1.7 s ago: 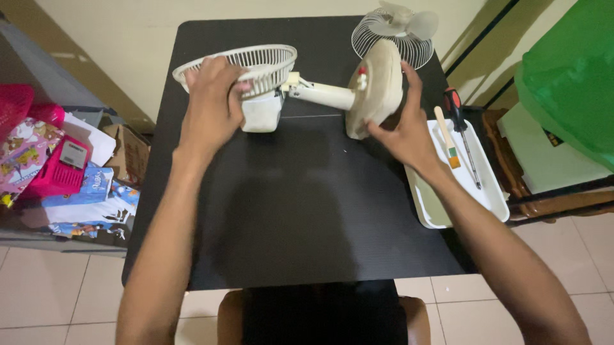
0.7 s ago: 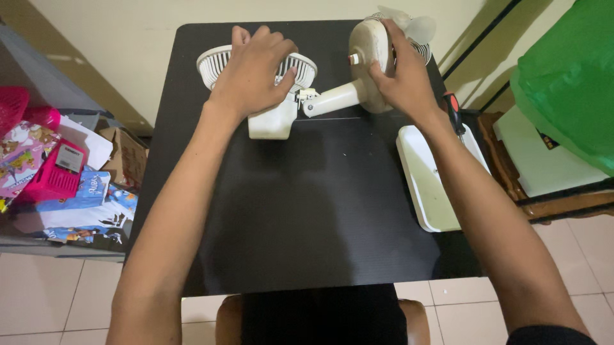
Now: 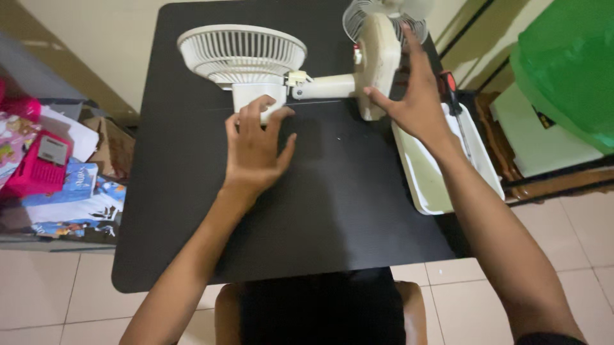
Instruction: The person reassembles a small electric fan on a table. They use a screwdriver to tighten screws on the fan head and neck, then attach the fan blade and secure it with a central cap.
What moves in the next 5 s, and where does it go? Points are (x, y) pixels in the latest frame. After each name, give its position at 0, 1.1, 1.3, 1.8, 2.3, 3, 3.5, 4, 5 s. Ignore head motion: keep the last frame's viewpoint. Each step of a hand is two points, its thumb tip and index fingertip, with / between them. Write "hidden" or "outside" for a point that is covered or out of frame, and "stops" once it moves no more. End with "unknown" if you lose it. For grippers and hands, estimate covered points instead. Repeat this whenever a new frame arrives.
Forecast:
small white electric fan: (299, 89) (311, 113) (313, 111) (317, 105) stops
red and black screwdriver: (457, 115) (457, 115) (457, 115) (457, 115) (465, 112) (572, 103) (582, 105) (574, 99) (372, 84)
small metal screw: (433, 155) (433, 155) (433, 155) (433, 155) (433, 155) (433, 155) (438, 152) (407, 145) (321, 116)
left hand: (293, 139)/(288, 112) (295, 162)/(253, 125) (295, 167)/(256, 128) (331, 177)/(310, 152) (388, 169)/(382, 146) (446, 167)/(451, 151) (439, 161)/(444, 137) (426, 142)/(433, 133) (305, 109)/(308, 98)
right hand: (367, 93)/(412, 25) (378, 98)/(397, 32) (378, 102)/(402, 36) (441, 75)/(462, 53) (433, 102)/(452, 82) (549, 89)/(560, 81) (550, 99)/(571, 88) (592, 94)/(597, 84) (453, 102)/(446, 93)

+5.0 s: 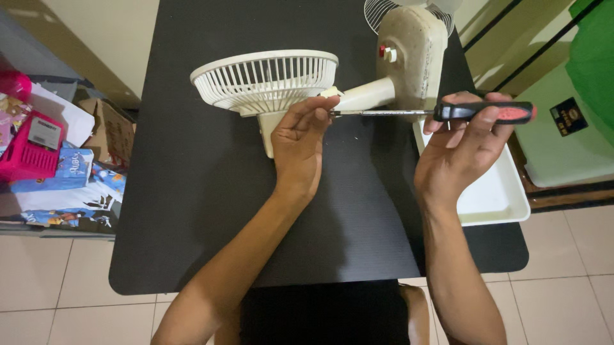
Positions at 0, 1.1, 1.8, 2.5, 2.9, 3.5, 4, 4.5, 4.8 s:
red and black screwdriver: (436, 113) (455, 135) (445, 133) (473, 72) (468, 89) (403, 128) (384, 130) stops
small metal screw: (332, 113) (326, 95) (335, 96) (360, 45) (363, 64) (340, 78) (337, 81) stops
left hand: (321, 112)/(325, 99) (343, 124)/(337, 108) (357, 140)/(347, 107) (368, 140)/(358, 130) (350, 131)/(330, 104) (338, 111)/(334, 91) (333, 102)/(339, 90) (325, 99)/(335, 87) (326, 98)/(336, 88)
right hand: (495, 114)/(485, 102) (500, 101)/(492, 97) (492, 103)/(486, 98) (530, 70)/(610, 54) (520, 91)/(597, 76) (437, 105)/(483, 108) (408, 116)/(456, 110) (404, 118)/(448, 113) (403, 120)/(447, 114)

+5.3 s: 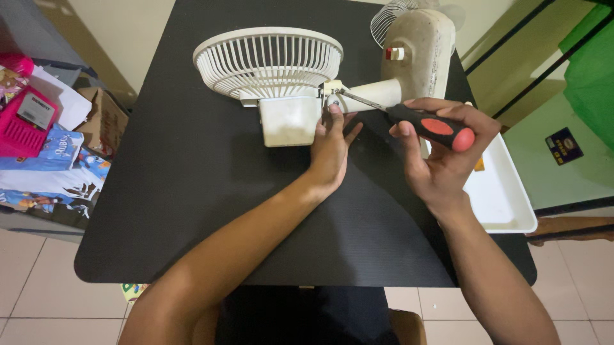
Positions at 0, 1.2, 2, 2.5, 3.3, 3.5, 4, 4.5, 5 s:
red and black screwdriver: (391, 112) (380, 78) (390, 75) (399, 69) (408, 74) (408, 76) (410, 77) stops
small metal screw: (339, 91) (334, 96) (338, 103) (334, 105) (342, 118) stops
left hand: (332, 105)/(342, 99) (330, 108)/(335, 100) (330, 108)/(332, 98) (327, 110)/(332, 101) (333, 119)/(350, 119) (336, 121)/(351, 123) stops
right hand: (403, 124)/(448, 116) (403, 89)/(410, 48) (431, 60)/(436, 29) (462, 48)/(461, 18) (478, 34)/(463, 25) (473, 38)/(463, 29) (479, 38)/(466, 31) (464, 42)/(458, 27) (463, 47)/(454, 29)

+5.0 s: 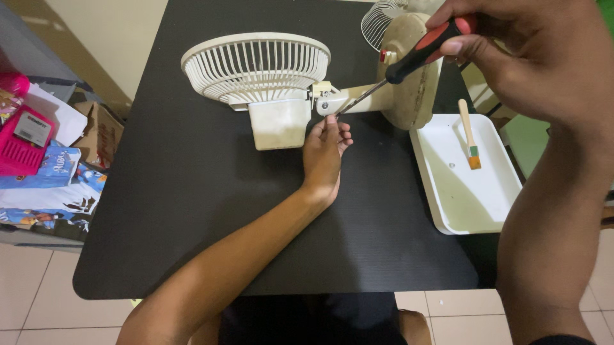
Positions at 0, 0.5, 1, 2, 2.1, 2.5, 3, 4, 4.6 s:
red and black screwdriver: (392, 76) (390, 81) (386, 89) (400, 112) (397, 111) (390, 111) (380, 122) (370, 130) (366, 130)
small metal screw: (335, 115) (335, 115) (334, 118) (329, 103) (329, 100) (325, 95) stops
left hand: (331, 117)/(346, 122) (332, 117)/(345, 125) (330, 121)/(341, 121) (332, 111)/(341, 106) (334, 112)/(343, 103) (334, 109)/(343, 96) (334, 107)/(345, 93) (332, 111)/(331, 101) (330, 110)/(328, 100)
right hand: (445, 39)/(435, 22) (440, 46)/(429, 31) (432, 81)/(431, 41) (429, 142)/(421, 131) (423, 140)/(419, 132) (412, 140)/(411, 130) (405, 161)/(398, 141) (382, 197)/(394, 159) (382, 206)/(390, 161)

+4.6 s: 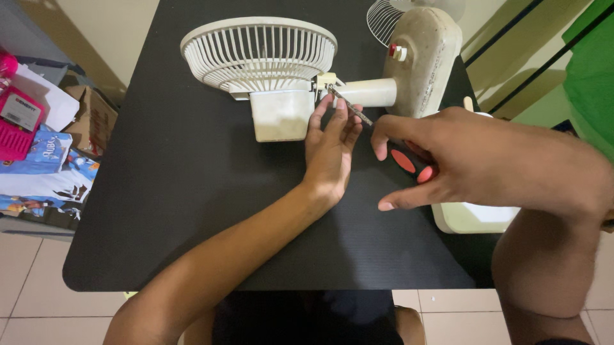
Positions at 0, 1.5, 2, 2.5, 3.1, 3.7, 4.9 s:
red and black screwdriver: (375, 127) (373, 126) (373, 126) (381, 111) (388, 112) (383, 119) (382, 116)
left hand: (337, 105)/(335, 95) (338, 104)/(335, 90) (339, 104)/(336, 91) (334, 109)/(342, 114) (324, 92)/(338, 85) (330, 94)/(343, 91) (329, 93)/(340, 85)
right hand: (389, 207)/(399, 162) (385, 207)/(392, 153) (378, 207)/(388, 150) (395, 138)/(399, 102) (385, 130)/(437, 109) (385, 162)/(429, 132) (401, 142)/(412, 135)

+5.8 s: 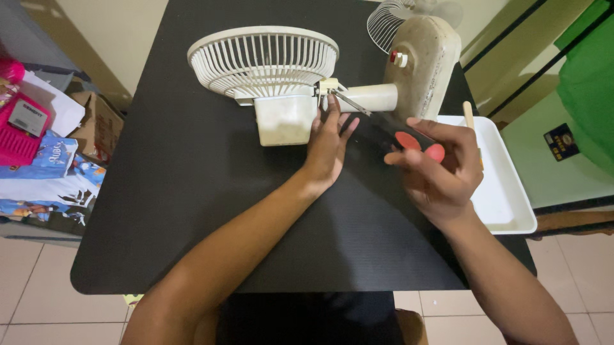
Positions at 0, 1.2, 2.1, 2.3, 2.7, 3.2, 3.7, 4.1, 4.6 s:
right hand: (384, 154)/(406, 138) (389, 153)/(407, 140) (402, 156)/(410, 133) (390, 160)/(411, 131) (385, 165)/(408, 139) (388, 157)/(407, 138) (400, 155)/(418, 130) (398, 159)/(408, 136) (402, 156)/(407, 138)

